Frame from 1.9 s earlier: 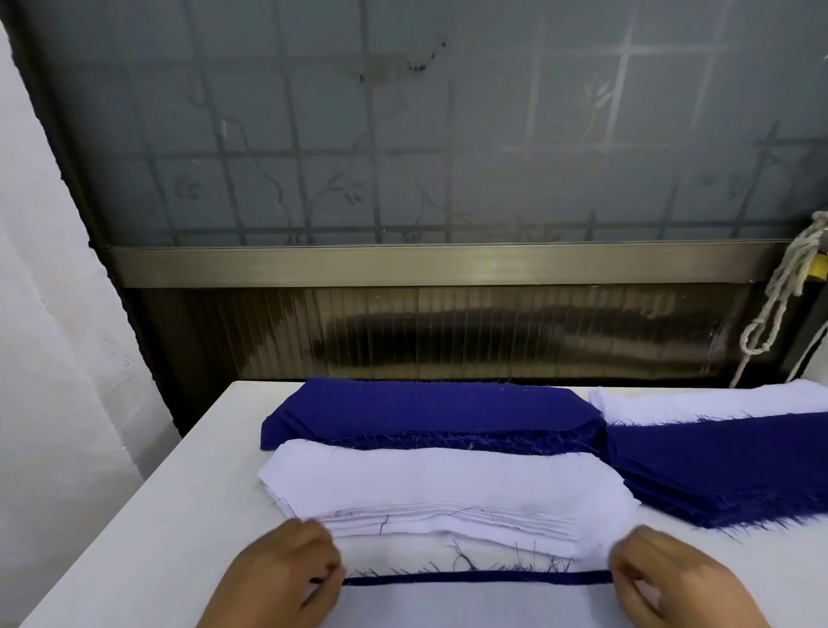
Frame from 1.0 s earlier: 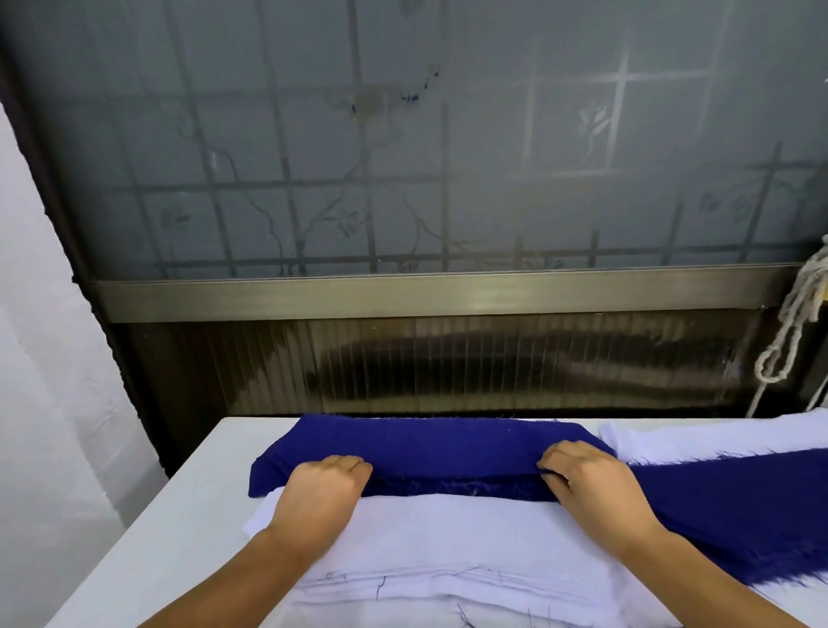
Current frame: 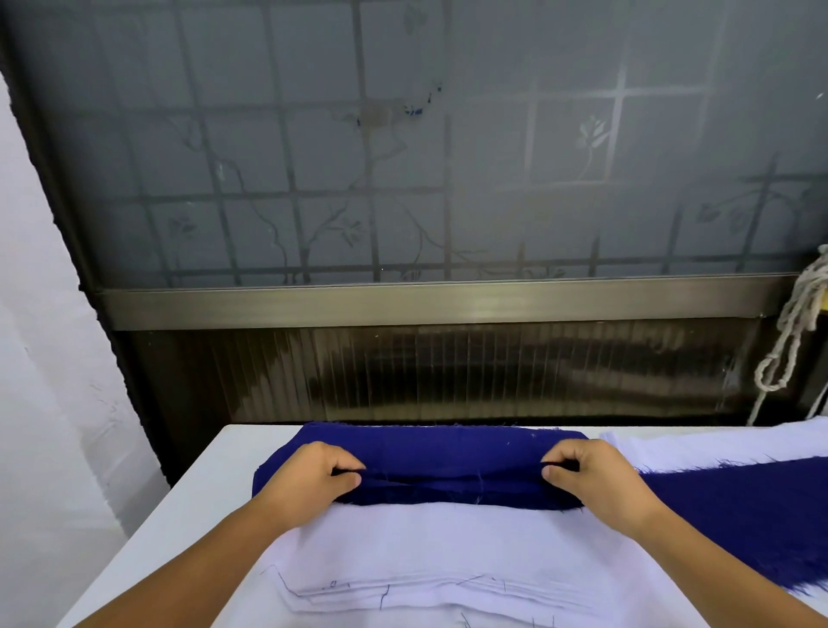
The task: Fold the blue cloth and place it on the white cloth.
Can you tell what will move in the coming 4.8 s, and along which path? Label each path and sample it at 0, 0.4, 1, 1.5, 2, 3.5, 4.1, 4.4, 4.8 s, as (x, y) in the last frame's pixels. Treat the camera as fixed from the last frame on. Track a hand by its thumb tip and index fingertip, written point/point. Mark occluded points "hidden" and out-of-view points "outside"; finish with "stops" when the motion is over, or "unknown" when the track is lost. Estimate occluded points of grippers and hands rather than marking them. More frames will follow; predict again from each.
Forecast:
blue cloth strip: (440, 449) (442, 442) outside outside outside outside outside outside hidden
blue cloth strip: hidden hidden (440, 474) (440, 474) (440, 474) (440, 467) (435, 462) (457, 490) outside
left hand: (357, 479)/(371, 481) (345, 446)/(358, 445) outside outside outside (362, 508)/(364, 473) (341, 497)/(351, 481) (338, 486)/(344, 479) outside
right hand: (547, 470)/(542, 478) (547, 441)/(534, 439) outside outside outside (552, 500)/(543, 486) (564, 488)/(549, 471) (603, 484)/(582, 469) outside

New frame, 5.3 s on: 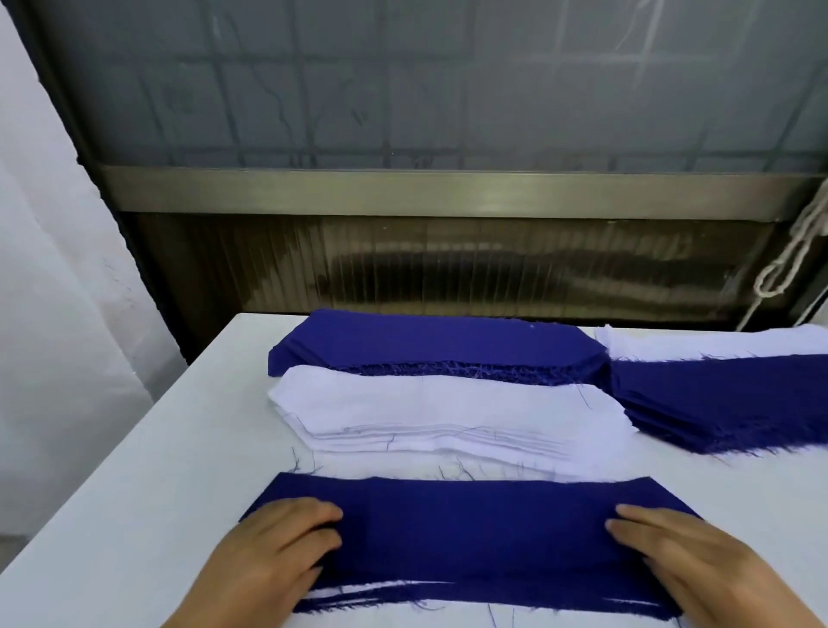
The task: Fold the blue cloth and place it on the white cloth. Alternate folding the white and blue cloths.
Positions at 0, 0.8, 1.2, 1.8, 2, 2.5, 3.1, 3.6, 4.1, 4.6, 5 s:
white cloth strip: (453, 404) (453, 404) (453, 404) (453, 404) (453, 404) (458, 402) (461, 401) (460, 403) (464, 405) (491, 461) (492, 453)
left hand: (331, 541)/(337, 542) (316, 549)/(341, 556) (328, 588)/(342, 574) (346, 559)/(338, 572) (368, 478)/(366, 485) (368, 421)/(375, 416) (349, 421)/(360, 417) (331, 440)/(343, 423) (355, 416)/(347, 428) (317, 475)/(335, 473) (314, 460)/(337, 451)
right hand: (647, 548)/(607, 524) (648, 546)/(616, 540) (626, 558)/(622, 560) (645, 520)/(665, 542) (646, 505)/(658, 505) (560, 436)/(548, 433) (576, 444)/(562, 438) (574, 419)/(560, 411) (568, 406)/(556, 397) (638, 456)/(623, 434) (648, 453)/(633, 462)

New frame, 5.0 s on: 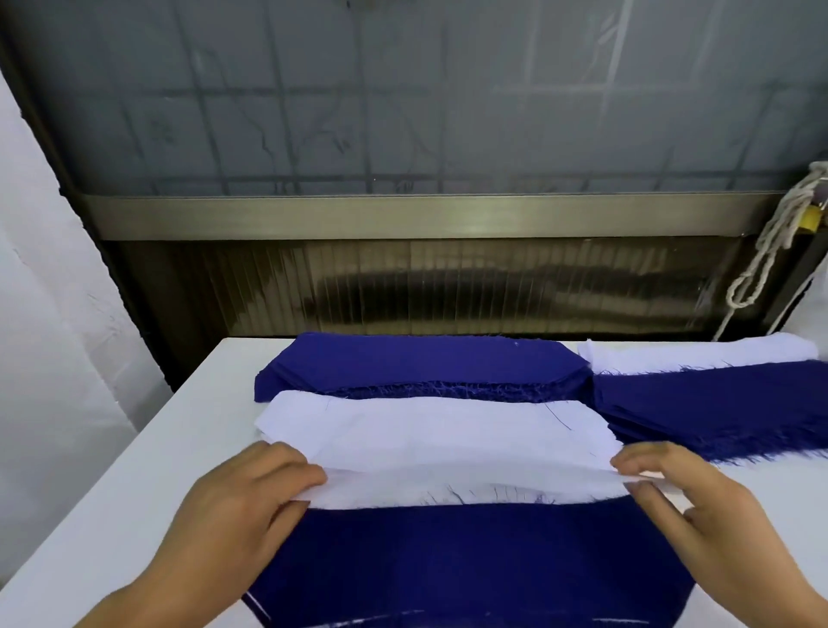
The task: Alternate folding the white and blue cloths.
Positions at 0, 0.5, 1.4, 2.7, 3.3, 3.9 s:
white cloth strip: (470, 479) (456, 548) (453, 559) stops
white cloth strip: (437, 431) (437, 431) (437, 431) (435, 383) (455, 539) (462, 544)
left hand: (300, 489)/(323, 479) (298, 568)/(333, 577) (364, 502)/(364, 498) (294, 414)/(306, 385) (306, 523)/(293, 532) (302, 550)/(327, 556)
right hand: (629, 468)/(614, 478) (625, 541)/(605, 550) (559, 501)/(565, 489) (557, 391)/(546, 378) (603, 498)/(622, 515) (621, 540)/(605, 548)

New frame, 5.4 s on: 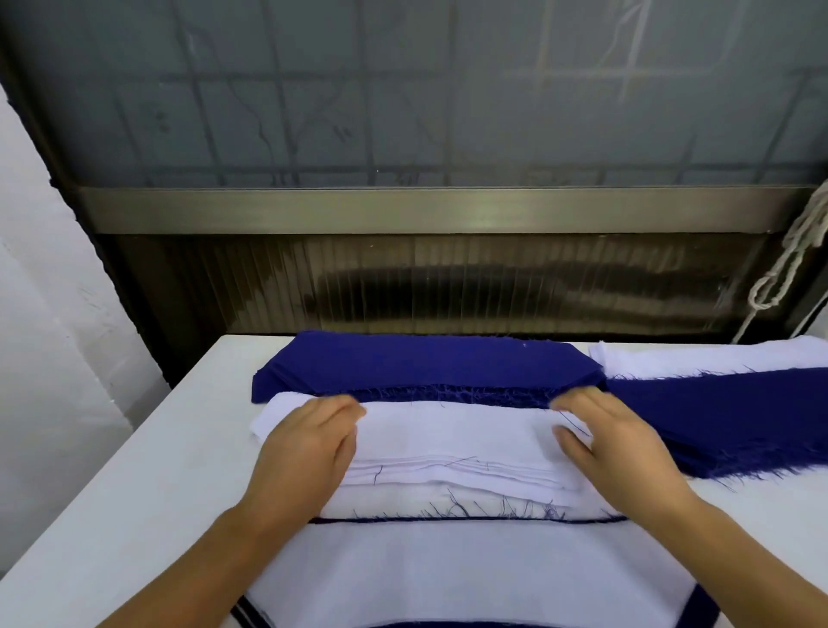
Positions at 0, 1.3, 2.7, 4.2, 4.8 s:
blue cloth strip: (431, 360) (434, 363) (457, 569) (457, 552) (457, 552)
left hand: (351, 425)/(359, 413) (351, 388)/(358, 392) (333, 581)/(343, 583) (326, 484)/(339, 458) (350, 384)/(372, 356)
right hand: (562, 434)/(553, 413) (542, 389)/(537, 388) (642, 573)/(636, 592) (586, 477)/(583, 470) (533, 385)/(513, 370)

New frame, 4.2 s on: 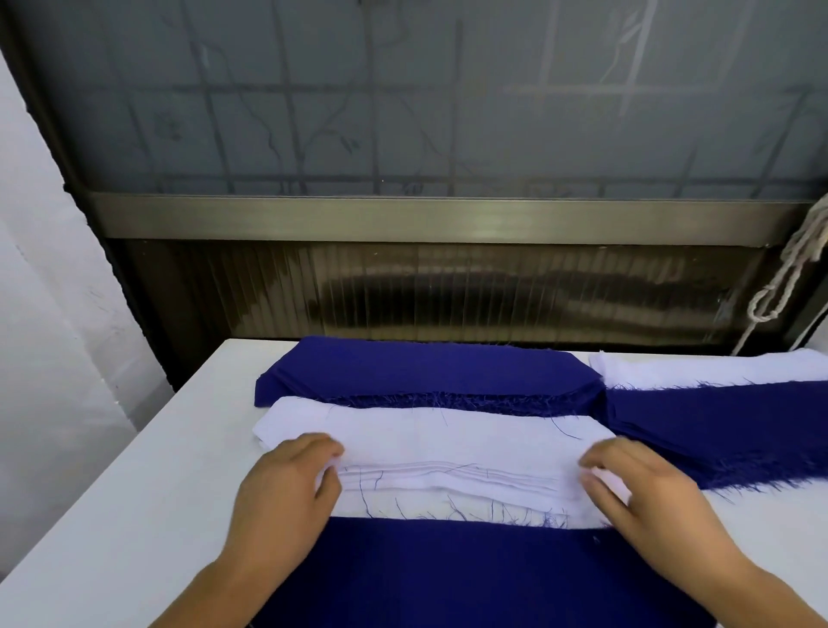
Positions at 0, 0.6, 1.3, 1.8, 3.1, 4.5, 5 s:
blue cloth strip: (433, 369) (433, 369) (436, 368) (435, 369) (465, 527) (469, 584) (463, 562)
left hand: (327, 488)/(341, 463) (353, 390)/(374, 362) (369, 386)/(373, 375) (370, 394)/(365, 393) (320, 487)/(331, 495) (308, 616)/(322, 616) (312, 543)/(284, 591)
right hand: (585, 486)/(582, 479) (534, 393)/(514, 378) (527, 388)/(520, 390) (525, 384)/(525, 395) (606, 469)/(587, 464) (641, 588)/(627, 611) (655, 580)/(676, 606)

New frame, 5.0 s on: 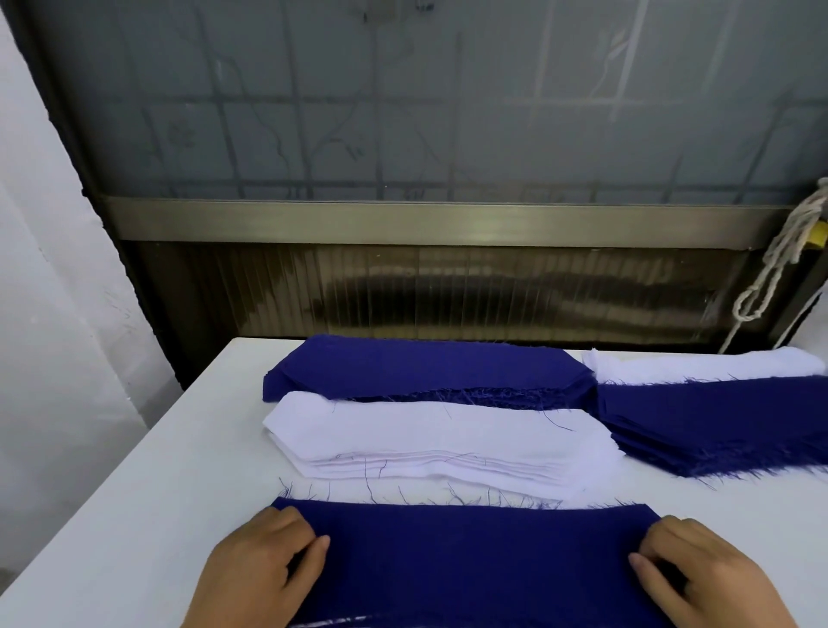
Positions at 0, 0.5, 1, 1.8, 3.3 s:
white cloth strip: (442, 430) (442, 430) (444, 429) (446, 428) (468, 557)
left hand: (324, 521)/(297, 567) (358, 457)/(367, 435) (364, 444)/(367, 446) (349, 450)/(355, 448) (317, 595)/(337, 603)
right hand: (639, 557)/(658, 579) (537, 457)/(525, 424) (542, 458)/(537, 452) (558, 457)/(544, 454) (630, 559)/(608, 573)

